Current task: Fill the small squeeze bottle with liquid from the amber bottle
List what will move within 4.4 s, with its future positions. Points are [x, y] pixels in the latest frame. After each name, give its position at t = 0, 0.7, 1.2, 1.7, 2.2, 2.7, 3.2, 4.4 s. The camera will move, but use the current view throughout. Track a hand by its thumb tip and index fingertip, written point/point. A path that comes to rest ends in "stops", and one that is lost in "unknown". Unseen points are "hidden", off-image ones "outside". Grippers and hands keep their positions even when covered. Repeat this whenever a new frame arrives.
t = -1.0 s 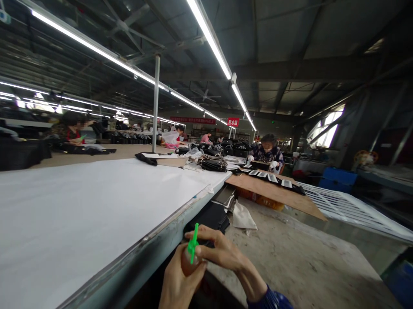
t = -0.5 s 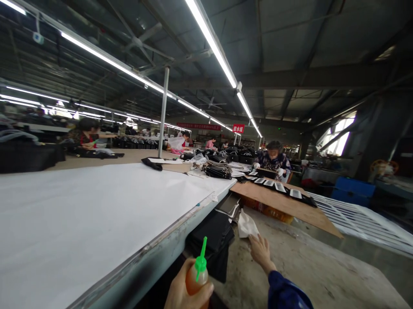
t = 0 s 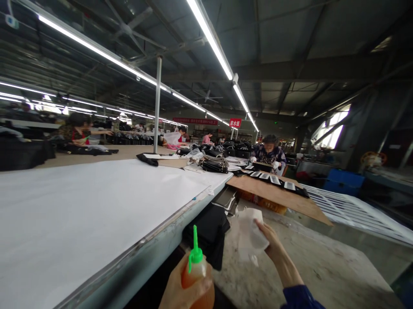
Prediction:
small squeeze bottle with green nozzle: [197, 280] [191, 306] [176, 308] outside outside [159, 304] outside outside
off-white cloth rag: [250, 233] [208, 279] [188, 293] outside outside [165, 295] [178, 273] outside
left hand: [208, 275]/[205, 260] outside/[198, 275] outside/[184, 270] outside/[173, 297] outside/[168, 295] outside/[171, 282] outside/[142, 286] outside/[160, 293]
right hand: [253, 218]/[251, 223] [221, 278]/[205, 274] [214, 276]/[189, 296] outside [178, 297]/outside [183, 274]/[180, 285] [201, 268]/[194, 274] [180, 292]/[173, 298]

